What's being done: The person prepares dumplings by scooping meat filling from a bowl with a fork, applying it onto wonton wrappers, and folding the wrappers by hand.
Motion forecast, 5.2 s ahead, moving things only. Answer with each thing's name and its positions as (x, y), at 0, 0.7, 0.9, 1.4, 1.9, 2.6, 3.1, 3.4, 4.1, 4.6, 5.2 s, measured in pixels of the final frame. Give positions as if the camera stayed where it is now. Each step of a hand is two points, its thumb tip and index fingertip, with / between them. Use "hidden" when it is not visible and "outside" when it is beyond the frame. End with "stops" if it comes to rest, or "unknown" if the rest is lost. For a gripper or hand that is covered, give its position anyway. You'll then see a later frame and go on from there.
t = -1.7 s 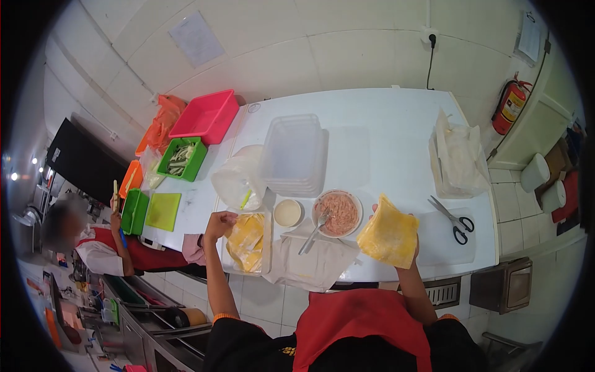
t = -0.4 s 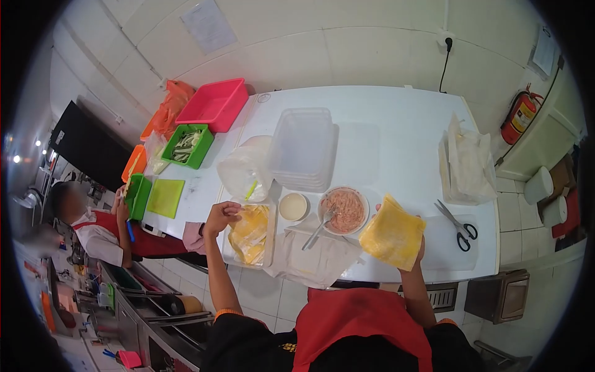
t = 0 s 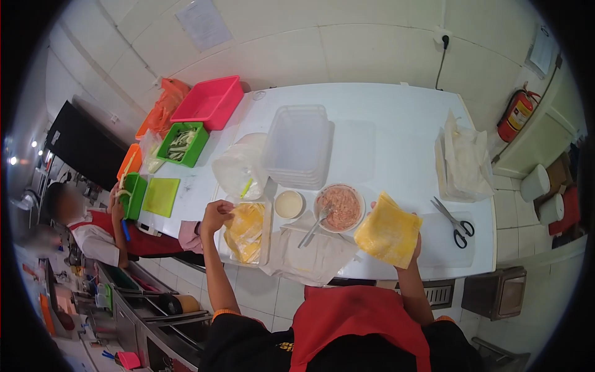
stack of yellow wonton wrappers: (388, 233) (366, 237) (367, 237) (367, 237) (397, 227) (382, 236) (379, 235) (379, 236) (373, 235) (376, 223) (374, 224)
metal fork: (314, 228) hidden hidden hidden (318, 226) (314, 220) (315, 208) (313, 202) (312, 217) (358, 204) (352, 206)
left hand: (231, 216)/(230, 207) (351, 214)/(349, 204) (357, 217)/(358, 205) (355, 213)/(355, 205) (326, 211)/(322, 202) (308, 226)/(310, 222) (307, 215)/(316, 212) (305, 207)/(312, 205) (300, 221)/(304, 217) (343, 219)/(350, 210) (336, 214)/(341, 205)
right hand: (412, 211)/(382, 203) (391, 219)/(367, 216) (391, 219)/(366, 215) (395, 218)/(368, 214) (435, 221)/(398, 201) (399, 224)/(383, 219) (397, 222)/(380, 217) (396, 222)/(380, 217) (391, 225)/(373, 218) (400, 212)/(378, 200) (394, 218)/(372, 206)

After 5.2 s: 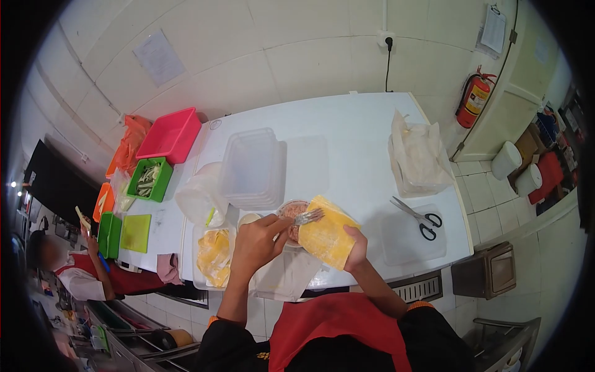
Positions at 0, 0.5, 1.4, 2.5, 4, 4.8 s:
stack of yellow wonton wrappers: (328, 233) (328, 233) (314, 243) (336, 226) (340, 244) (336, 247)
metal fork: (301, 219) (305, 222) (289, 232) (226, 256) (261, 235) (278, 244)
single yellow wonton wrapper: (328, 233) (328, 233) (303, 234) (243, 251) (212, 252) (212, 252)
flour-dusted yellow wonton wrapper: hidden hidden hidden (336, 226) (340, 244) (336, 247)
left hand: (285, 229)/(288, 221) (290, 234)/(289, 228) (301, 235)/(294, 225) (225, 257)/(220, 249) (252, 244)/(257, 235) (270, 247)/(275, 245)
right hand: (346, 225)/(325, 217) (339, 222)/(320, 217) (318, 238)/(302, 229) (375, 208)/(332, 203) (354, 227)/(340, 227) (347, 230)/(331, 229)

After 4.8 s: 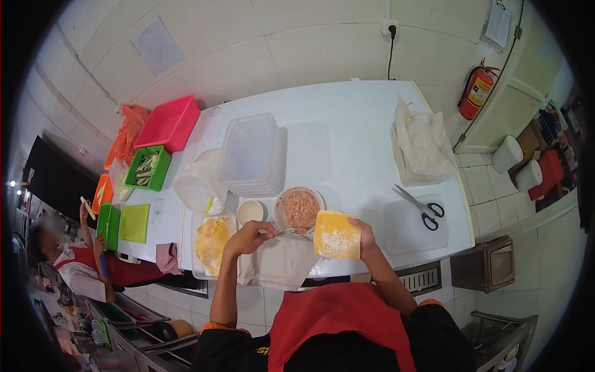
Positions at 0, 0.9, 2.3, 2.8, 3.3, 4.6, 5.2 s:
stack of yellow wonton wrappers: (337, 235) (333, 220) (331, 220) (329, 216) (322, 218) (351, 205) (369, 217)
metal fork: (279, 232) (266, 217) (310, 210) (305, 215) (282, 230) (201, 236) (244, 225)
flour-dusted yellow wonton wrapper: (337, 235) (335, 220) (334, 223) (330, 221) (322, 225) (214, 242) (214, 246)
left hand: (271, 235)/(276, 233) (257, 223)/(258, 217) (293, 222)/(296, 212) (292, 224)/(292, 219) (275, 236)/(271, 221) (208, 242)/(205, 238) (225, 229)/(225, 221)
right hand: (350, 218)/(333, 217) (360, 209)/(336, 202) (348, 208)/(325, 199) (339, 204)/(321, 201) (332, 205)/(315, 202) (382, 188)/(348, 180) (394, 206)/(368, 191)

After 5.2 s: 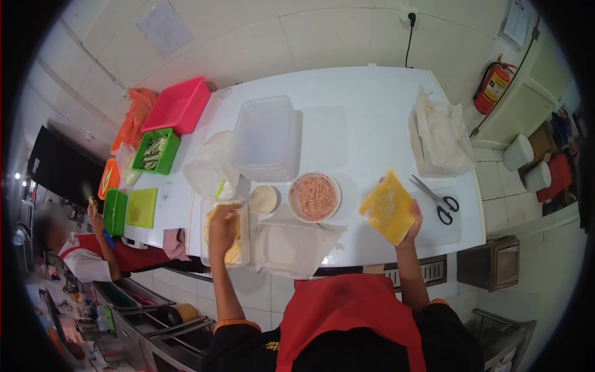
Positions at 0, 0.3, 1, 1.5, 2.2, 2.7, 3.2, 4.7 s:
stack of yellow wonton wrappers: (388, 208) (369, 219) (371, 217) (366, 217) (376, 218) (376, 220) (374, 219) (357, 205)
metal fork: (256, 211) (285, 204) (293, 217) (298, 216) (296, 213) (301, 217) (305, 214) (302, 199)
left hand: (237, 215)/(237, 207) (274, 214)/(281, 208) (285, 220)/(290, 219) (287, 222)/(292, 221) (284, 219)/(284, 222) (288, 221)/(289, 222) (297, 222)/(303, 220) (289, 215)/(296, 203)
right hand: (414, 198)/(388, 181) (390, 207)/(369, 201) (391, 206)/(374, 200) (388, 206)/(372, 200) (398, 208)/(378, 200) (398, 209)/(378, 201) (395, 209)/(376, 201) (385, 196)/(359, 181)

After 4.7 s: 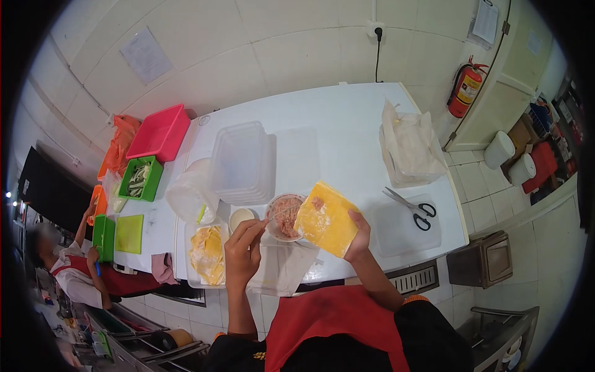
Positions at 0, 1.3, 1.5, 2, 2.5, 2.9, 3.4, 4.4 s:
stack of yellow wonton wrappers: (326, 220) (341, 224) (356, 222) (359, 227) stops
metal fork: (271, 219) (283, 217) (269, 227) stops
left hand: (260, 234)/(265, 222) (275, 227)/(275, 217) (275, 272)/(266, 268) (263, 347)/(256, 356) (309, 312)/(306, 315) (292, 245)/(284, 241) (284, 336)/(280, 346) (289, 344)/(294, 352)
right hand: (352, 210)/(327, 198) (340, 222)/(338, 211) (357, 221)/(354, 210) (368, 221)/(361, 212) (366, 220)/(358, 212) (371, 223)/(363, 212) stops

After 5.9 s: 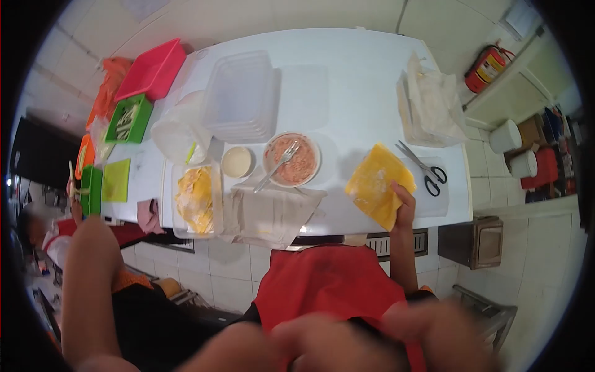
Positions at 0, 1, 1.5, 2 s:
stack of yellow wonton wrappers: (379, 185) (376, 184) (359, 187) (353, 182)
left hand: (346, 335)/(374, 340) (373, 306)/(411, 296) (319, 180)/(342, 164) (337, 163)/(343, 146)
right hand: (389, 181)/(379, 168) (390, 181)/(378, 167) (394, 177)/(367, 164) (378, 158)/(347, 150)

